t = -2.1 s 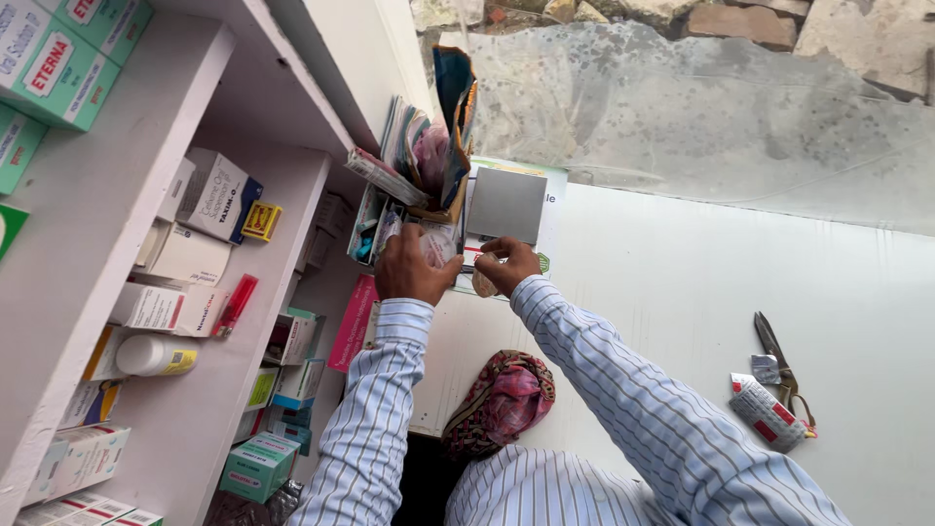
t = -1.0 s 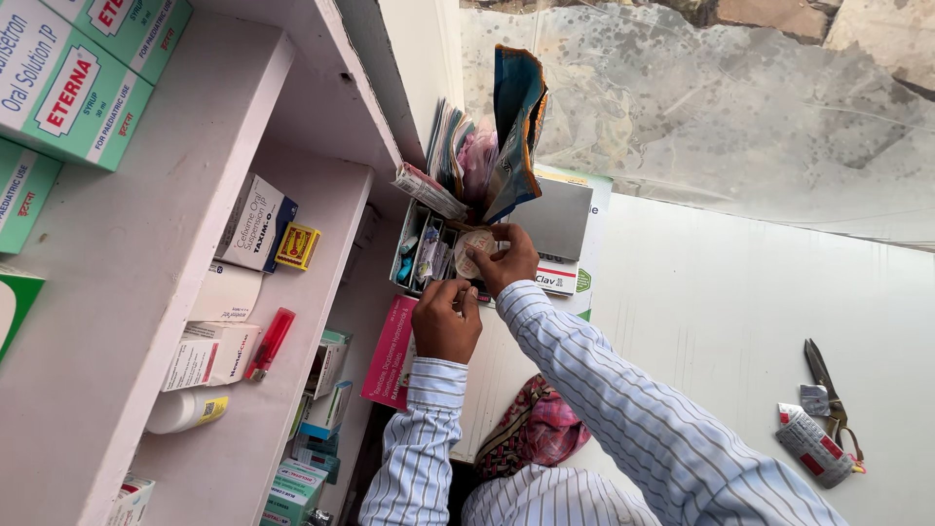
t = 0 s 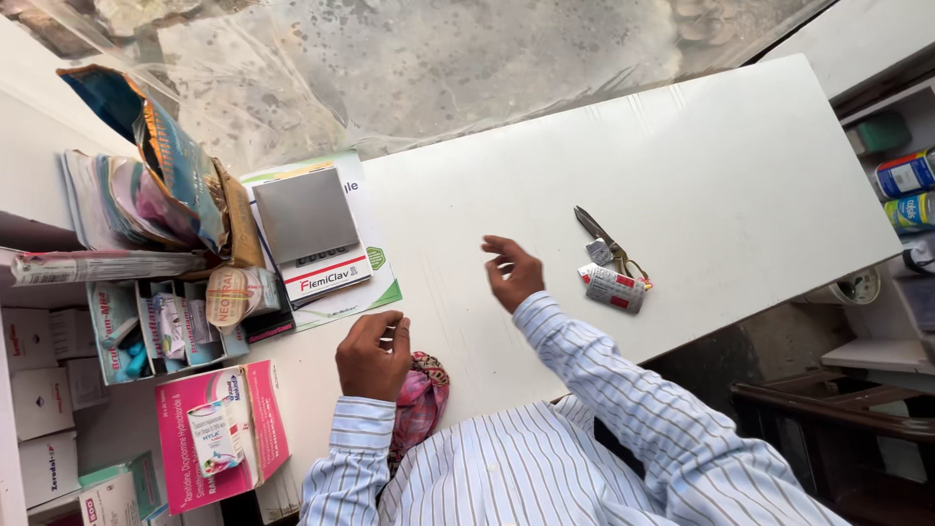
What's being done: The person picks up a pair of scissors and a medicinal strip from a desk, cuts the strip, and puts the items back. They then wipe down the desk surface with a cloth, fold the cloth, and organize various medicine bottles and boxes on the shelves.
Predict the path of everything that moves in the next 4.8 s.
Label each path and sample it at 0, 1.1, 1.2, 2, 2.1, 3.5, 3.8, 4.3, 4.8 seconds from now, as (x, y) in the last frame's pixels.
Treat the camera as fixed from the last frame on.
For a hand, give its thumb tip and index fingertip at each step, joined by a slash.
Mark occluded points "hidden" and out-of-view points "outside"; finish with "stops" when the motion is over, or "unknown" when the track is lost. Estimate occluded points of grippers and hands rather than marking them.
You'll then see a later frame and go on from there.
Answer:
large silver and red medicine strip: (612, 288) (638, 318) (640, 317) (631, 300) (630, 300) (619, 259) (620, 261) (487, 248) (357, 289)
small silver medicine strip piece: (599, 251) (609, 252) (606, 252) (598, 253) (597, 255) (587, 281) (525, 277) (413, 269) (334, 340)
left hand: (404, 318)/(399, 316) (602, 290)/(614, 255) (599, 291)/(612, 261) (594, 289)/(595, 275) (593, 287)/(595, 276) (605, 297)/(585, 268) (573, 296)/(574, 269) (428, 272)/(408, 276) (336, 349)/(316, 347)
right hand: (489, 264)/(486, 237) (637, 318)/(636, 304) (641, 318)/(640, 305) (625, 300)/(627, 291) (625, 298)/(627, 290) (622, 244)/(624, 245) (621, 246)/(623, 247) (486, 233)/(485, 227) (363, 276)/(360, 265)

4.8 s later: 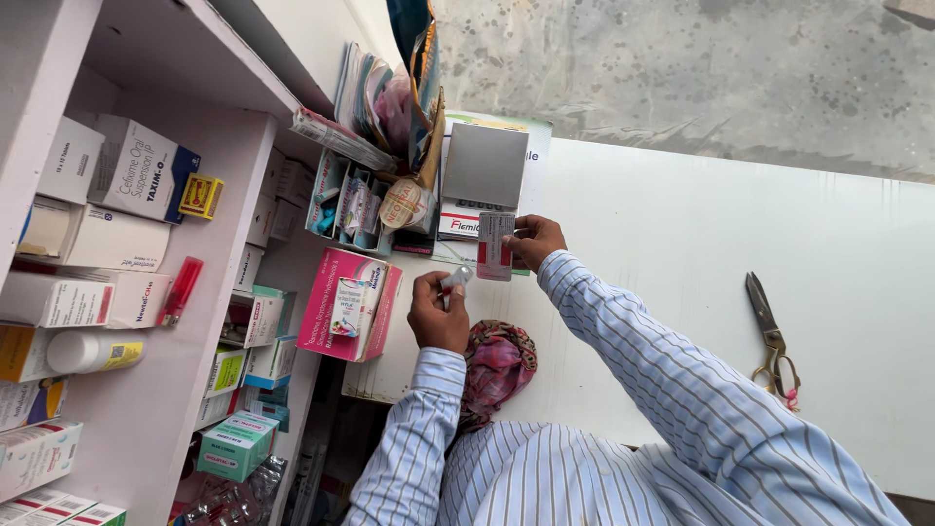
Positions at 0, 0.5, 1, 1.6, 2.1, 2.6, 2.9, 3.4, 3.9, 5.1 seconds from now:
brass-handled scissors: (773, 339) (773, 339) (773, 339) (773, 339) (773, 339) (773, 339) (773, 339) (773, 339) (773, 339) (836, 304)
large silver and red medicine strip: (495, 245) (439, 273) (424, 299) stops
small silver medicine strip piece: (456, 279) (425, 318) (434, 294) (418, 296) stops
pink patterned cloth: (497, 368) (497, 368) (497, 368) (510, 353) (469, 367) (458, 381) (455, 395) (450, 396) (479, 362) (628, 306)
dark green ball: (668, 383) (668, 383) (668, 383) (668, 383) (647, 371) (443, 250) (410, 240) stops
left hand: (458, 287)/(444, 277) (421, 322)/(409, 313) (425, 306)/(419, 288) (509, 350)/(511, 324) (545, 365)/(544, 330) (519, 375)/(512, 359) (512, 379)/(503, 357) (505, 381)/(495, 347) (519, 359)/(523, 335) (641, 306)/(649, 285)
right hand: (505, 237)/(506, 227) (449, 263)/(458, 257) (475, 288)/(475, 279) (685, 336)/(685, 322) (627, 377)/(628, 350) (432, 266)/(439, 235) (396, 252)/(429, 233) (393, 254)/(428, 230) (648, 348)/(655, 339) (828, 326)/(834, 305)

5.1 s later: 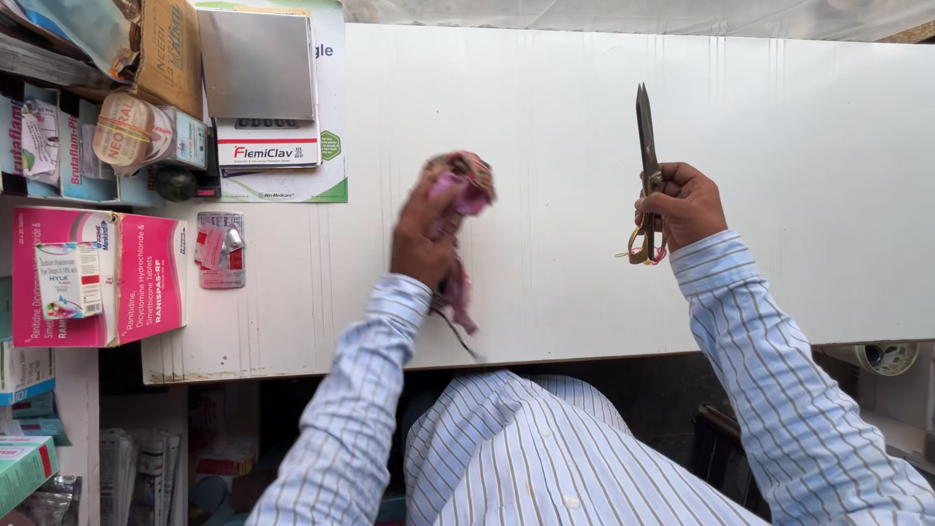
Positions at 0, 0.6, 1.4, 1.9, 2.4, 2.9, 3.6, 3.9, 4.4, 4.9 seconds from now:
brass-handled scissors: (650, 178) (591, 187) (290, 170) (243, 149) stops
pink patterned cloth: (454, 219) (570, 355) (310, 347) (309, 332) (386, 180) (591, 109) (661, 312) (485, 254) (791, 299) (791, 113)
left hand: (453, 216)/(454, 190) (587, 380)/(611, 380) (338, 363)/(324, 342) (338, 368)/(329, 333) (413, 180)/(420, 150) (621, 118)/(635, 93) (690, 330)/(699, 311) (498, 261)/(492, 235) (793, 321)/(807, 312) (810, 112)/(812, 83)
right hand: (643, 204)/(648, 180) (584, 210)/(590, 186) (292, 185)/(296, 161) (250, 173)/(252, 143) (484, 233)/(500, 199) (509, 257)/(506, 218) (713, 261)/(718, 232) (723, 258)/(727, 226) (837, 212)/(830, 192) (882, 214)/(906, 175)

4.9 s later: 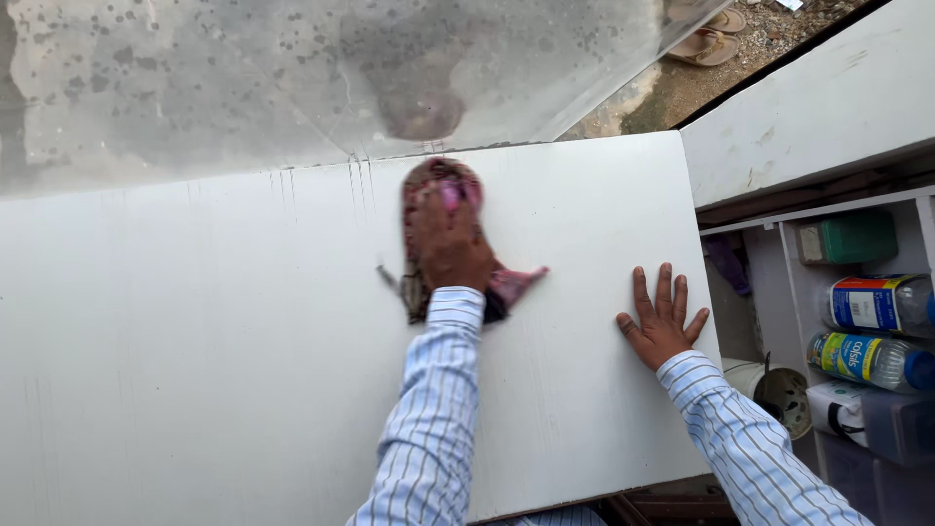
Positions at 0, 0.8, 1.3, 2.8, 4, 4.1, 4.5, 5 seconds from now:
pink patterned cloth: (446, 234) (575, 199) (682, 172) outside outside outside outside outside
left hand: (469, 229)/(460, 198) (591, 203)/(595, 181) (709, 178)/(720, 166) outside/(56, 509) outside outside outside outside
right hand: (619, 319)/(638, 271) (646, 326)/(647, 258) (664, 319)/(684, 288) (353, 510)/(325, 481) outside outside outside outside

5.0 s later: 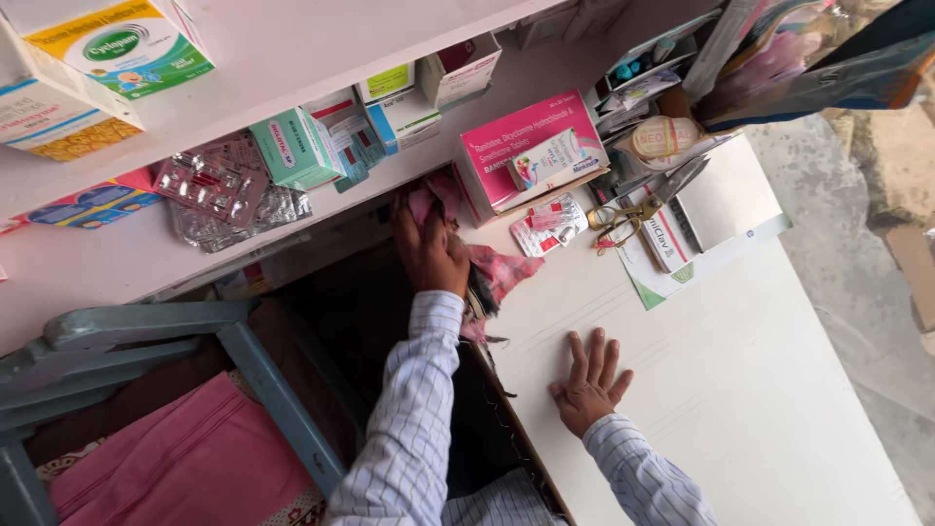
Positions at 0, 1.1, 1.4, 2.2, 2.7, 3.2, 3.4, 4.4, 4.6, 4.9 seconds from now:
pink patterned cloth: (460, 248) (465, 234) (553, 425) outside outside outside outside outside hidden hidden
left hand: (451, 228)/(447, 210) (460, 223)/(459, 201) (566, 447)/(565, 420) outside/(623, 502) (617, 432)/(582, 387) (547, 439)/(599, 400) outside outside outside unknown
right hand: (557, 387)/(576, 336) (550, 372)/(574, 321) (573, 381)/(581, 340) outside/(645, 501) outside outside outside/(724, 507) outside unknown

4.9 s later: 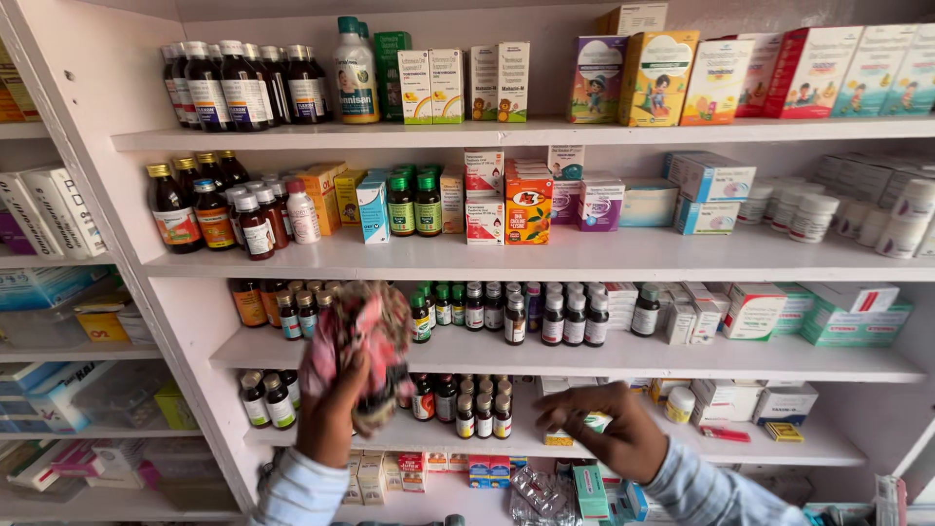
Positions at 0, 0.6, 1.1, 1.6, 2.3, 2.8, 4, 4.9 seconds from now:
pink patterned cloth: (359, 351) (454, 241) (417, 240) (418, 235) (484, 249) (603, 254) (669, 226) (793, 238)
left hand: (359, 355)/(351, 316) (468, 257)/(446, 258) (440, 239)/(405, 240) (515, 225)/(478, 227) (513, 264)/(496, 243) (563, 288)/(552, 277) (687, 258)/(679, 256) (781, 236)/(781, 242)
right hand: (561, 419)/(546, 413) (539, 234)/(514, 201) (586, 219)/(599, 151) (548, 226)/(558, 165) (534, 217)/(514, 214) (539, 219)/(503, 229) (782, 215)/(752, 202) (830, 160)/(796, 173)

